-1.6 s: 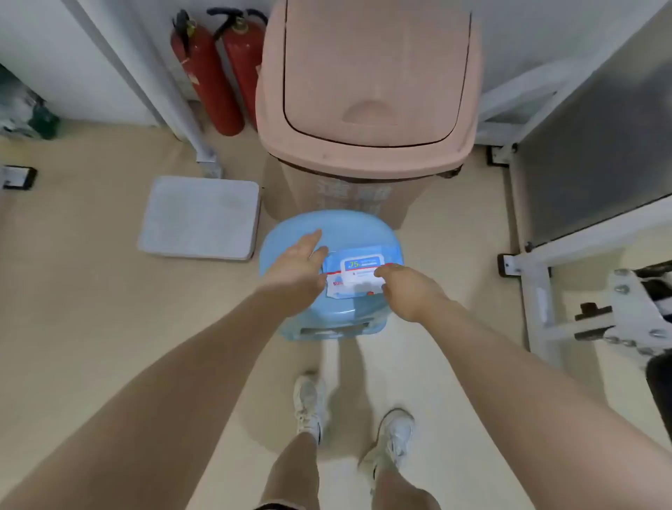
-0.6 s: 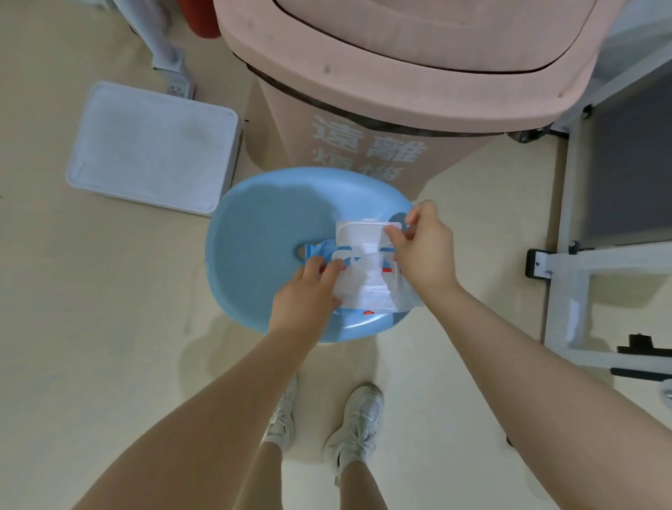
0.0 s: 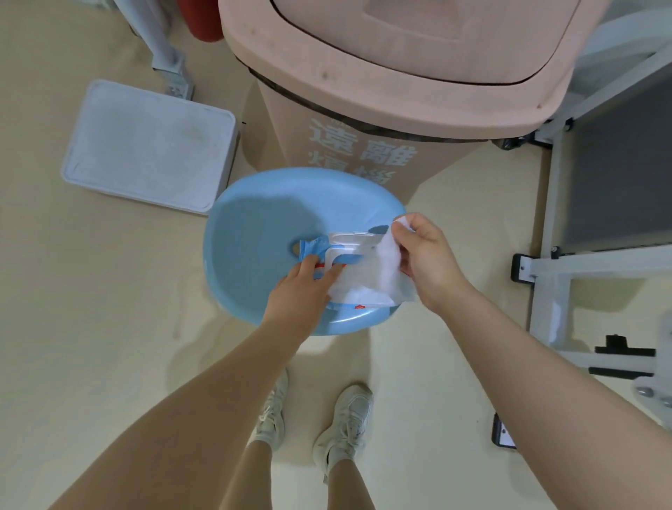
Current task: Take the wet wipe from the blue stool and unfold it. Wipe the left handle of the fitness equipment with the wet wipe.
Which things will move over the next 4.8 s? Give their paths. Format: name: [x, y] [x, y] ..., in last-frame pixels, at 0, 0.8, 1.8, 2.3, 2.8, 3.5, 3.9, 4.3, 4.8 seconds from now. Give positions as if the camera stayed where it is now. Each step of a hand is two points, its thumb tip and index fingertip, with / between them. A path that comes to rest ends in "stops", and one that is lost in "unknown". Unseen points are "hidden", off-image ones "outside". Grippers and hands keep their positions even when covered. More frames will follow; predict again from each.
white wet wipe: [378, 273] [441, 282] hidden hidden hidden hidden hidden hidden hidden
left hand: [323, 291]/[335, 259] [399, 241]/[414, 232] unknown
right hand: [390, 228]/[393, 236] [489, 229]/[491, 249] unknown

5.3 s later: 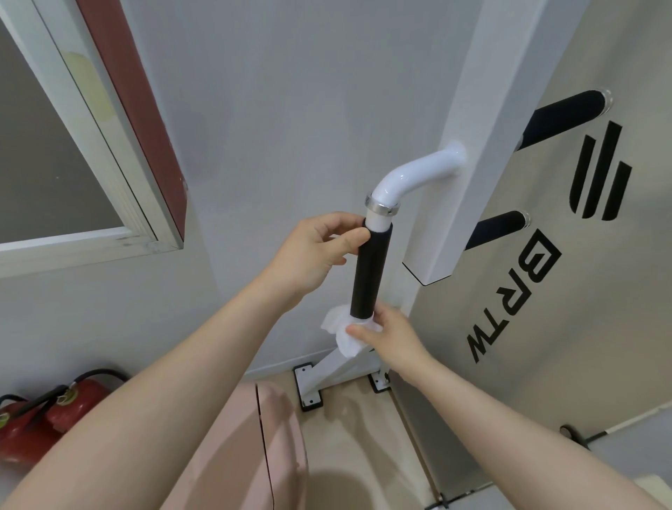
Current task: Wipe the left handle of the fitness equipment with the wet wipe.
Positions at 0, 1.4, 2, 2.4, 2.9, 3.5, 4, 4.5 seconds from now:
white wet wipe: [346, 330] [362, 251] [383, 281] [384, 285] [379, 269] [387, 260] [385, 257] [375, 269]
left hand: [364, 230]/[376, 225] [322, 209]/[338, 212] [368, 272]/[365, 260] [381, 281]/[380, 256] [393, 260]/[381, 225] [379, 250]/[390, 227] [384, 253]/[389, 226] [389, 261]/[388, 236]
right hand: [345, 326]/[348, 306] [363, 248]/[368, 218] [390, 270]/[372, 241] [400, 237]/[384, 219] [380, 255]/[380, 237] [395, 241]/[394, 218] [385, 242]/[380, 219] [377, 232]/[373, 207]

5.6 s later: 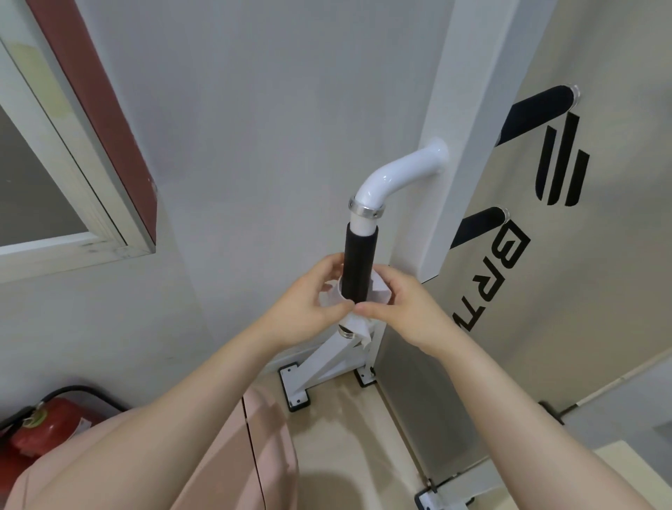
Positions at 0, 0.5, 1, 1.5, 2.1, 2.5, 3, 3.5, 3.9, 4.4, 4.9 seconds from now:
white wet wipe: [357, 306] [382, 243] [362, 278] [336, 274] [407, 309] [458, 241] [434, 238] [444, 222] [459, 217] [453, 215] [437, 246]
left hand: [359, 302]/[360, 259] [363, 227]/[364, 203] [363, 221]/[368, 209] [354, 216]/[368, 203] [352, 210]/[335, 150] [416, 243]/[459, 172] [405, 239]/[444, 164] [394, 232]/[429, 159] [396, 233]/[434, 160] [403, 239]/[443, 165] [405, 235]/[442, 164]
right hand: [352, 305]/[347, 271] [372, 246]/[371, 262] [343, 265]/[369, 254] [328, 268]/[339, 255] [422, 308]/[418, 293] [473, 255]/[461, 212] [444, 242]/[424, 218] [469, 214]/[448, 189] [473, 209]/[465, 199] [467, 202]/[458, 211] [442, 222]/[423, 202]

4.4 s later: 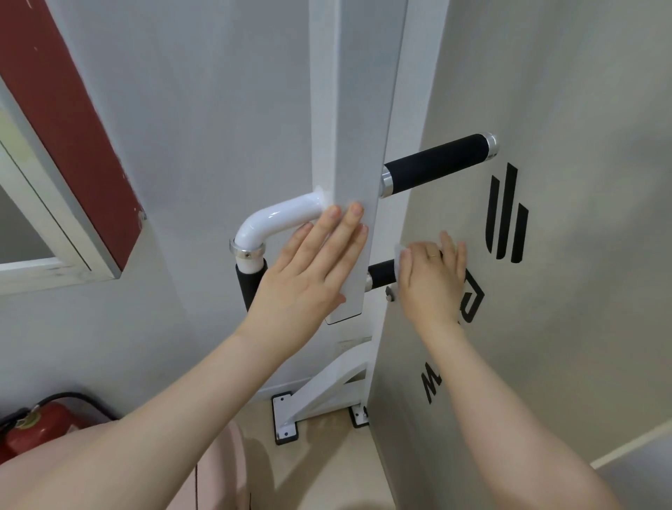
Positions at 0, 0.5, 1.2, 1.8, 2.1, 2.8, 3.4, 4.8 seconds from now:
white wet wipe: [399, 262] [374, 294] [432, 258] [372, 274] [381, 267] [415, 263] hidden [407, 213]
left hand: [329, 286]/[352, 216] [329, 282]/[350, 215] [328, 276]/[348, 211] [323, 269]/[344, 207] [322, 269]/[346, 207] [327, 269]/[348, 207] [327, 265]/[342, 203] [358, 163]/[326, 51]
right hand: [408, 251]/[410, 257] [378, 269]/[366, 246] [440, 250]/[428, 245] [377, 256]/[365, 258] [380, 251]/[373, 256] [396, 263]/[424, 249] [374, 272]/[356, 251] [409, 170]/[388, 172]

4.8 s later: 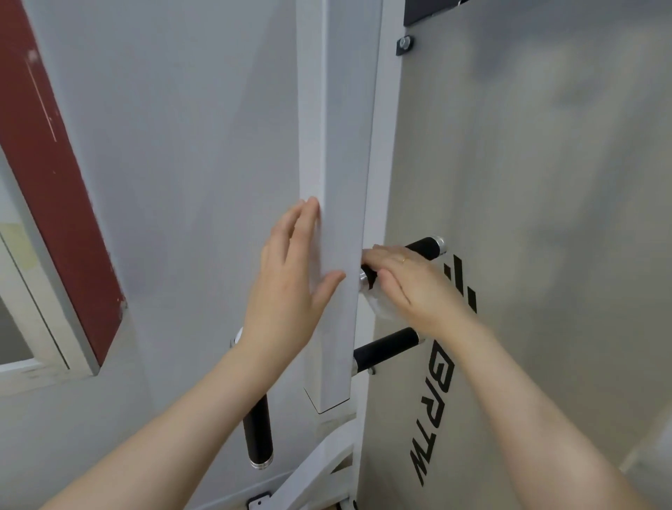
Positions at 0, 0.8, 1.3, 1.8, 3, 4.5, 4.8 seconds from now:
white wet wipe: [380, 302] [371, 273] [355, 278] [363, 269] [425, 234] [399, 279] [390, 283]
left hand: [339, 268]/[313, 197] [331, 259]/[307, 199] [329, 267]/[304, 205] [333, 269]/[308, 206] [333, 269]/[308, 207] stops
right hand: [378, 269]/[362, 267] [386, 277]/[364, 250] [384, 277]/[358, 250] [396, 279]/[375, 239] [432, 271]/[408, 234] [407, 263]/[402, 261] [399, 269]/[398, 265]

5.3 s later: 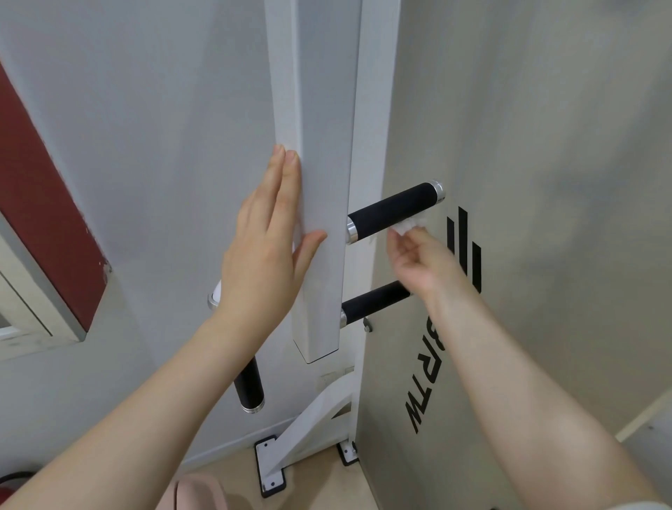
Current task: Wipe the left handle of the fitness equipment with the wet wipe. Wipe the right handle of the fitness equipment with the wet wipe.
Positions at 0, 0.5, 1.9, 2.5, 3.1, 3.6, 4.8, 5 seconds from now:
white wet wipe: [406, 225] [388, 234] [387, 208] [371, 216] [419, 192] [424, 238] hidden hidden
left hand: [322, 226]/[289, 155] [317, 231]/[283, 151] [316, 237]/[288, 168] [312, 233]/[290, 171] [311, 233]/[290, 172] [308, 237]/[284, 174] unknown
right hand: [399, 221]/[400, 216] [370, 237]/[375, 219] [407, 205]/[383, 203] [383, 201]/[370, 209] [436, 202]/[417, 184] [429, 250]/[414, 248] unknown

